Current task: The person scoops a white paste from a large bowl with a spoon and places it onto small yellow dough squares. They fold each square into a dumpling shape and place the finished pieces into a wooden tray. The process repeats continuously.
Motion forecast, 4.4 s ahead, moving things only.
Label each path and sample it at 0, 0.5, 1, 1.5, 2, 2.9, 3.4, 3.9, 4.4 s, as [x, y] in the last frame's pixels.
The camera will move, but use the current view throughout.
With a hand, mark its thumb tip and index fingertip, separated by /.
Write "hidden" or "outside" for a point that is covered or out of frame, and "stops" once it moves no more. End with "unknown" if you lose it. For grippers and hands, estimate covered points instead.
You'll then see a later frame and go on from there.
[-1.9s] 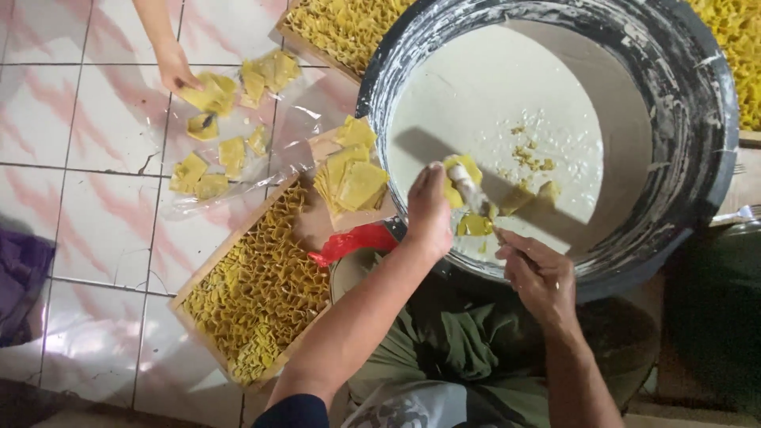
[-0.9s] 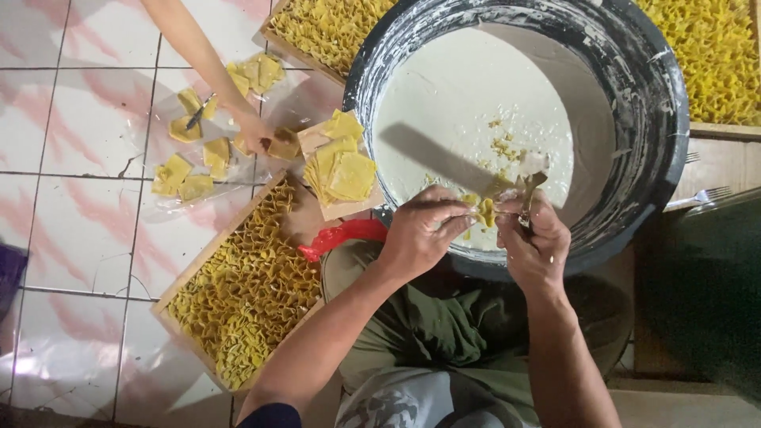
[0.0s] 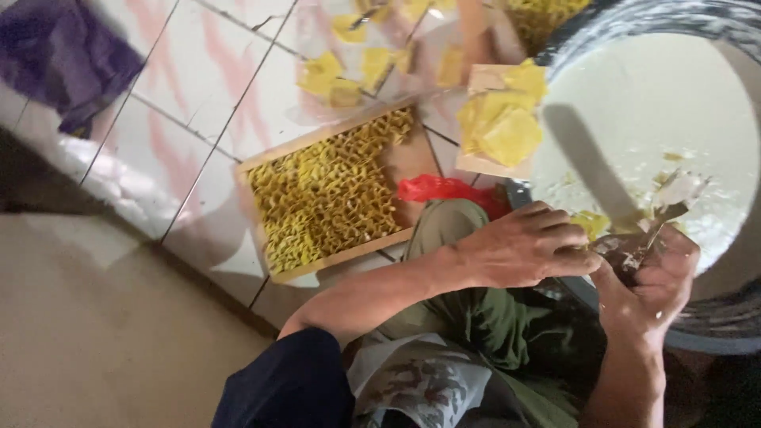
metal fork: [664, 216] [672, 266] [673, 266] [689, 262] [691, 256] [584, 196] [584, 206] [560, 179] [667, 241]
yellow dough square: [591, 247] [387, 150] hidden hidden hidden [529, 220] [523, 240] [494, 228] [396, 108]
left hand: [550, 258]/[593, 261] [384, 153]/[390, 126] [392, 146]/[387, 145] [405, 136]/[405, 120] [403, 131]/[404, 127] [518, 226]/[541, 201] [512, 236]/[536, 240] [473, 246]/[493, 242] [396, 112]/[400, 107]
right hand: [587, 252]/[640, 231] [641, 262]/[648, 271] [640, 262]/[641, 261] [641, 269]/[672, 258] [639, 265]/[660, 258] [537, 221]/[546, 216] [525, 233]/[552, 225] [505, 229]/[525, 210] [622, 257]/[626, 262]

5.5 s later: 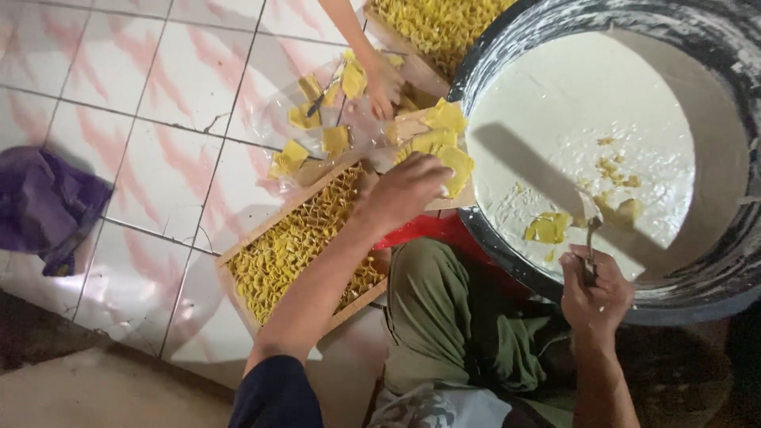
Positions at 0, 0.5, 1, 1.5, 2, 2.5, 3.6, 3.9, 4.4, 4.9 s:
metal fork: [591, 228] [585, 232] [601, 223] [579, 168] [535, 233] [538, 240] [579, 223] [623, 231] [662, 217] [652, 237]
yellow dough square: [453, 170] [441, 165] [423, 160] [525, 210] [466, 176] [455, 180] [545, 188] [537, 193] [572, 236] [585, 235]
left hand: [436, 191]/[451, 178] [432, 186]/[437, 175] [425, 156]/[426, 152] [532, 218]/[526, 208] [483, 163]/[486, 160] [460, 158]/[461, 167] [534, 171]/[540, 174] [526, 172]/[534, 182] [577, 225]/[580, 221] [595, 239]/[605, 230]
right hand: [569, 256]/[577, 248] [567, 258]/[574, 251] [594, 254]/[581, 243] [530, 226]/[549, 213] [565, 256]/[550, 251] [556, 264]/[544, 252] [596, 264]/[595, 241] [629, 272]/[631, 269] [604, 240]/[628, 231] [614, 237]/[626, 234]

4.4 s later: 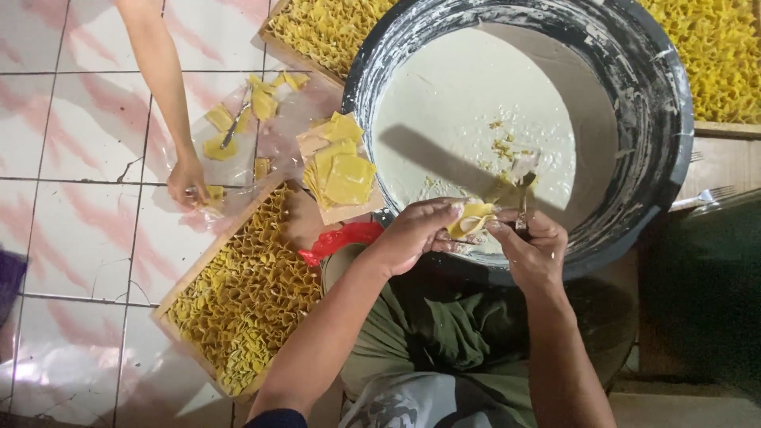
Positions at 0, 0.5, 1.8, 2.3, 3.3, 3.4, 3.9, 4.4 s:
metal fork: [524, 190] [526, 208] [497, 181] [518, 204] [533, 205] [530, 208] [522, 205] [514, 206]
yellow dough square: [472, 219] [482, 216] [469, 237] [225, 189] [283, 189] hidden hidden hidden
left hand: [459, 211]/[468, 205] [475, 221]/[480, 212] [451, 239]/[477, 239] [219, 199]/[223, 190] [285, 209]/[285, 195] [275, 183]/[282, 177] [356, 202]/[351, 192] [350, 188]/[351, 184]
right hand: [487, 220]/[501, 208] [498, 214]/[506, 210] [483, 235]/[508, 197] [503, 239]/[513, 217] [509, 232]/[532, 212] [509, 235]/[528, 211] [502, 238]/[522, 218] [497, 240]/[517, 217]

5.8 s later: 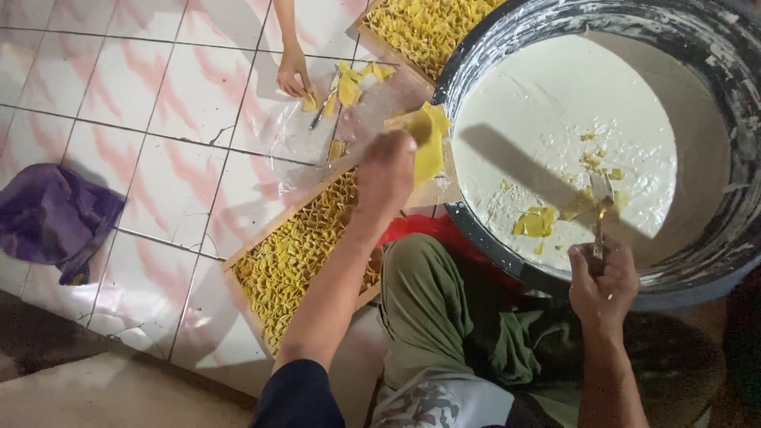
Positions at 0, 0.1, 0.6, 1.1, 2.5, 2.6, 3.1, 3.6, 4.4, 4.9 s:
metal fork: [601, 212] [606, 211] [599, 214] [597, 212] [596, 208] [601, 201] [453, 128] [448, 123] [459, 129] [447, 135]
left hand: [410, 143]/[410, 168] [405, 182]/[423, 162] [436, 168]/[437, 146] [416, 162]/[429, 159] [408, 177]/[409, 176] [410, 180]/[408, 174] [414, 163]/[419, 169] [422, 165]/[422, 169] [428, 182]/[423, 171] [396, 131]/[404, 116]
right hand: [575, 252]/[593, 239] [577, 249]/[594, 242] [574, 253]/[593, 240] [573, 250]/[589, 241] [573, 243]/[584, 229] [571, 237]/[577, 224] [429, 174]/[444, 166] [428, 168]/[438, 157] [433, 172]/[444, 159] [434, 177]/[444, 162]

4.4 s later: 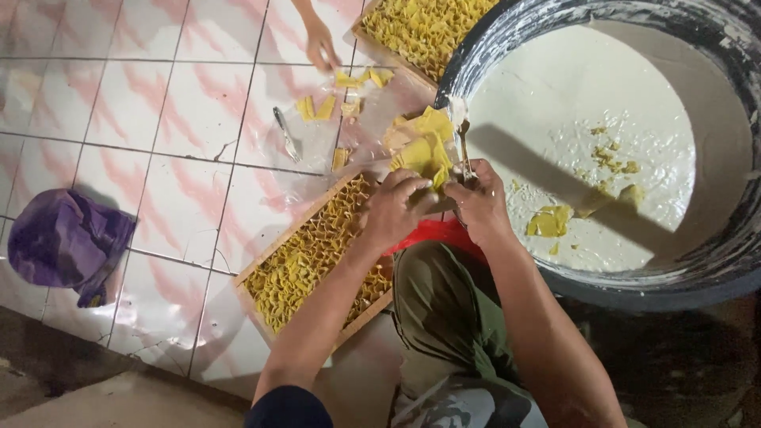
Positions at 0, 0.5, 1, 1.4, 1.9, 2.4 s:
metal fork: [463, 140] [451, 147] [476, 152] [596, 208] [533, 236] [551, 226]
yellow dough square: [428, 162] [415, 159] [389, 147] [397, 162] [449, 182] [467, 183]
left hand: [434, 195]/[428, 184] [398, 146]/[405, 130] [386, 137]/[369, 112] [383, 150]/[379, 144] [436, 165]/[440, 172] [447, 170]/[453, 167]
right hand: [439, 186]/[449, 172] [440, 190]/[449, 175] [476, 173]/[470, 171] [600, 220]/[578, 201] [570, 261]/[545, 247] [585, 254]/[570, 235]

